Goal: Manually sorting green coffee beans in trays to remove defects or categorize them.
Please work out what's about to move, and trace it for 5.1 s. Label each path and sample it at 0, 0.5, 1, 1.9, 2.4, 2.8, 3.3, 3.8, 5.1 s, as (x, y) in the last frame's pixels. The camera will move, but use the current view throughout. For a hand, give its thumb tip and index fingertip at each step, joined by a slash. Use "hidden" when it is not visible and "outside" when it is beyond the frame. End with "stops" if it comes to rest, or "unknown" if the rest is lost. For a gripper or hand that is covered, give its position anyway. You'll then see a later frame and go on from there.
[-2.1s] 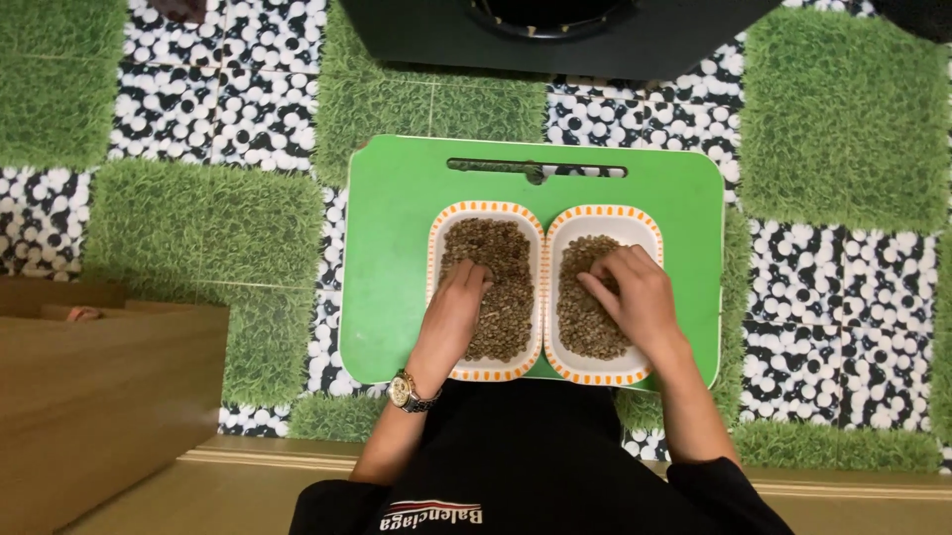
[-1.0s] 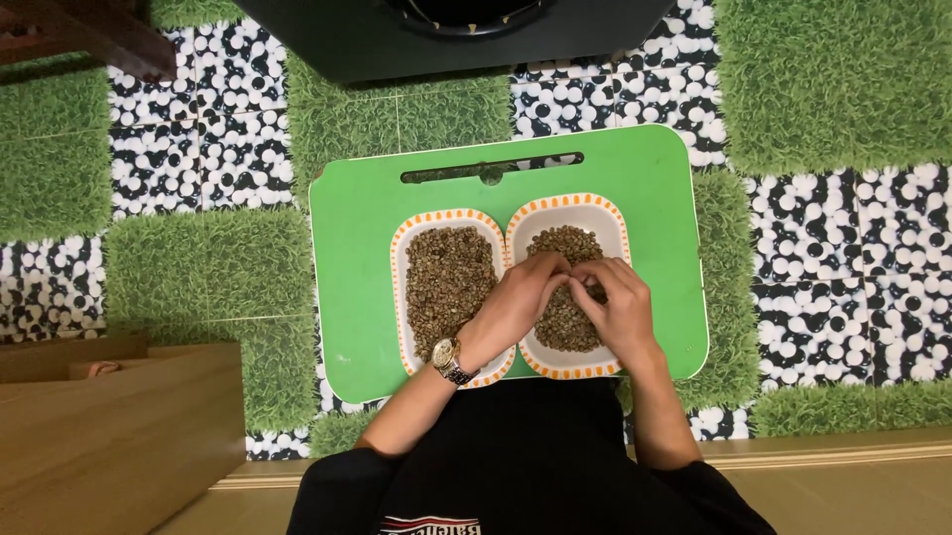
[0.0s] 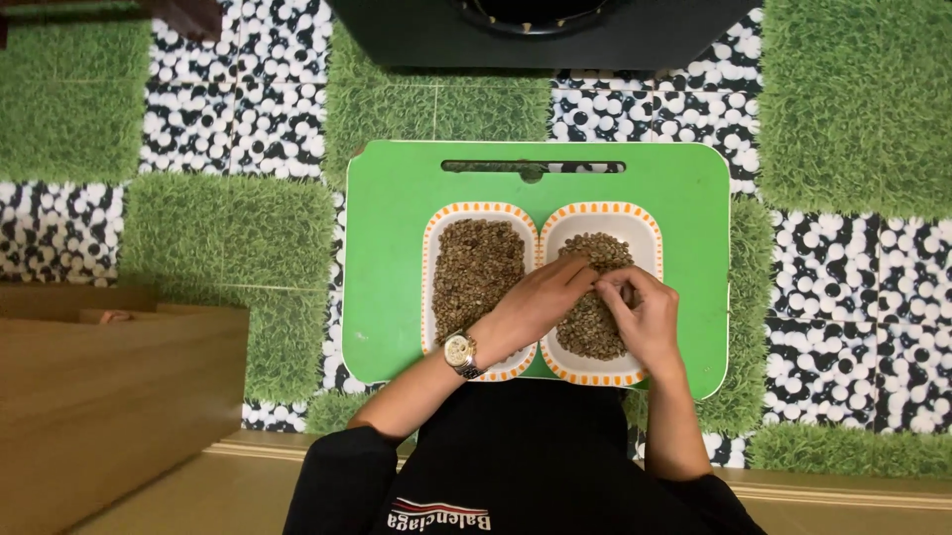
left hand: (579, 283)/(589, 275) (476, 298)/(476, 287) (471, 267)/(460, 255) (452, 279)/(470, 265) (498, 277)/(502, 276) (563, 279)/(570, 280) (613, 269)/(607, 262) (489, 276)/(469, 256) (474, 271)/(479, 272)
right hand: (601, 286)/(603, 283) (515, 269)/(517, 249) (504, 264)/(503, 251) (496, 267)/(500, 269) (531, 270)/(541, 273) (605, 270)/(614, 273) (637, 274)/(648, 272) (517, 280)/(524, 264) (495, 268)/(504, 262)

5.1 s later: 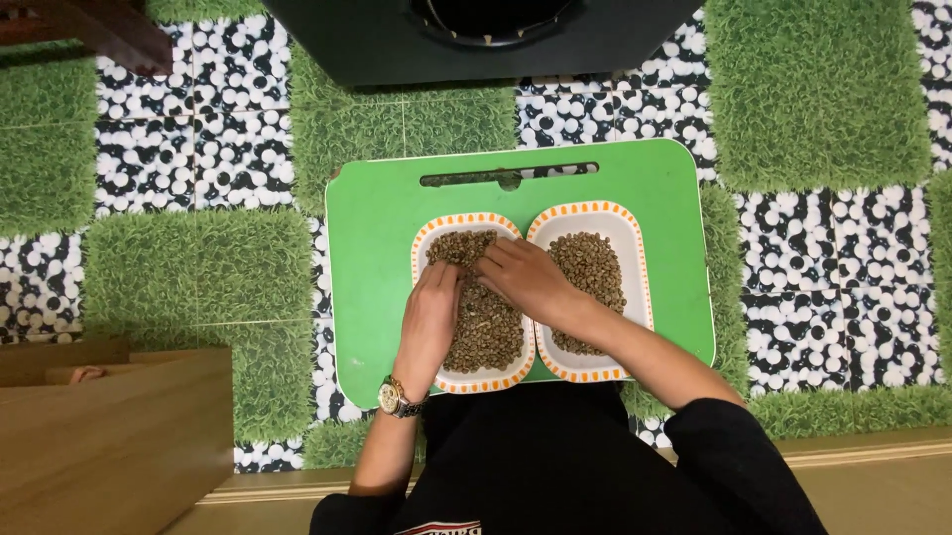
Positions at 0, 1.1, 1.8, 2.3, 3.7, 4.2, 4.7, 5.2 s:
green coffee bean: hidden hidden hidden hidden hidden (478, 277) (517, 271) (506, 268)
left hand: (459, 280)/(463, 280) (555, 257)/(576, 237) (598, 241)/(600, 234) (445, 240)/(451, 234) (449, 260)/(450, 258) (475, 276)/(479, 274) (517, 275)/(518, 268) (501, 275)/(506, 273)
right hand: (479, 274)/(487, 267) (591, 248)/(594, 244) (611, 244)/(616, 239) (550, 253)/(552, 244) (468, 258)/(476, 257) (506, 272)/(516, 270) (547, 262)/(552, 259) (507, 277)/(507, 262)

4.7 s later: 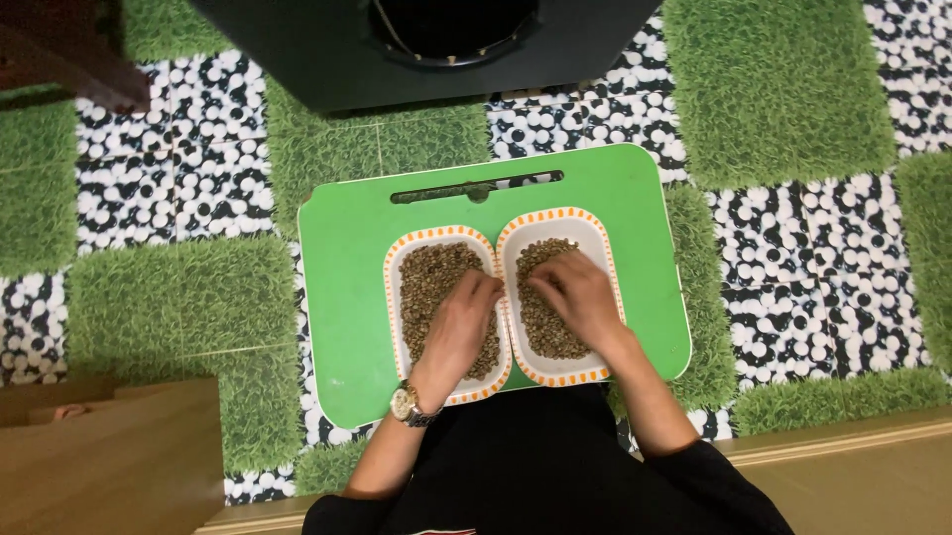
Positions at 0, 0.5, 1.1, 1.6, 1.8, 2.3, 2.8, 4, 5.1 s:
green coffee bean: (501, 290) (490, 289) (553, 291) (560, 293) hidden hidden hidden hidden hidden
left hand: (501, 294)/(502, 287) (486, 296)/(490, 293) (546, 296)/(555, 294) (558, 297)/(549, 299) (564, 310)/(545, 302) (492, 307)/(475, 289) (466, 309)/(472, 291) (453, 310)/(458, 306) (554, 315)/(554, 303)
right hand: (532, 280)/(536, 277) (492, 297)/(491, 283) (551, 292)/(550, 281) (569, 284)/(566, 278) (573, 279)/(570, 274) (553, 284)/(553, 278) (537, 291)/(535, 284) (468, 311)/(470, 303) (561, 289)/(568, 285)

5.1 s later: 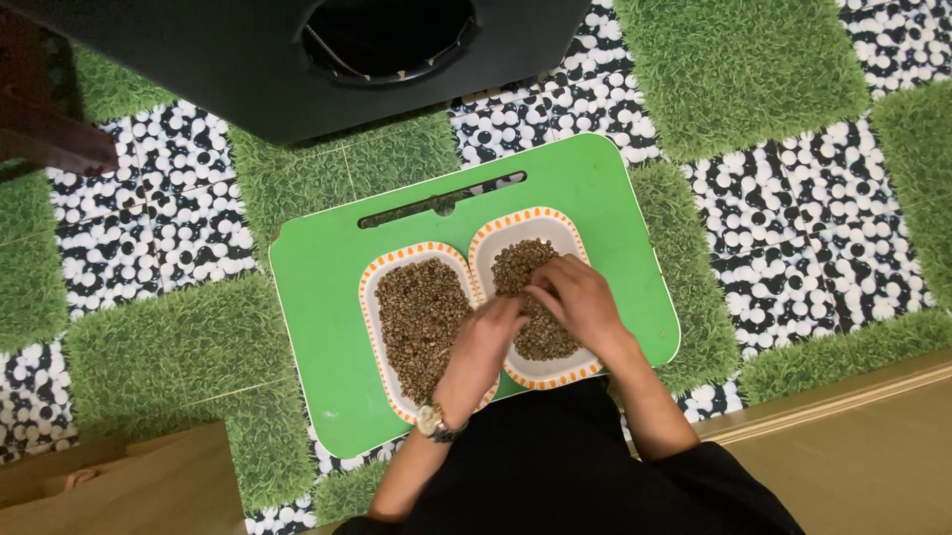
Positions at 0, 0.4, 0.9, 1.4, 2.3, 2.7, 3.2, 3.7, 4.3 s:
left hand: (524, 317)/(523, 304) (487, 313)/(478, 303) (434, 325)/(427, 321) (421, 325)/(422, 326) (422, 312)/(419, 311) (446, 307)/(449, 300) (516, 272)/(536, 261) (540, 270)/(527, 273) (436, 298)/(415, 295)
right hand: (529, 289)/(535, 285) (533, 285)/(537, 280) (440, 327)/(440, 308) (437, 315)/(433, 302) (494, 292)/(494, 286) (530, 267)/(528, 261) (552, 267)/(543, 276) (549, 268)/(550, 260) (544, 269)/(544, 266)

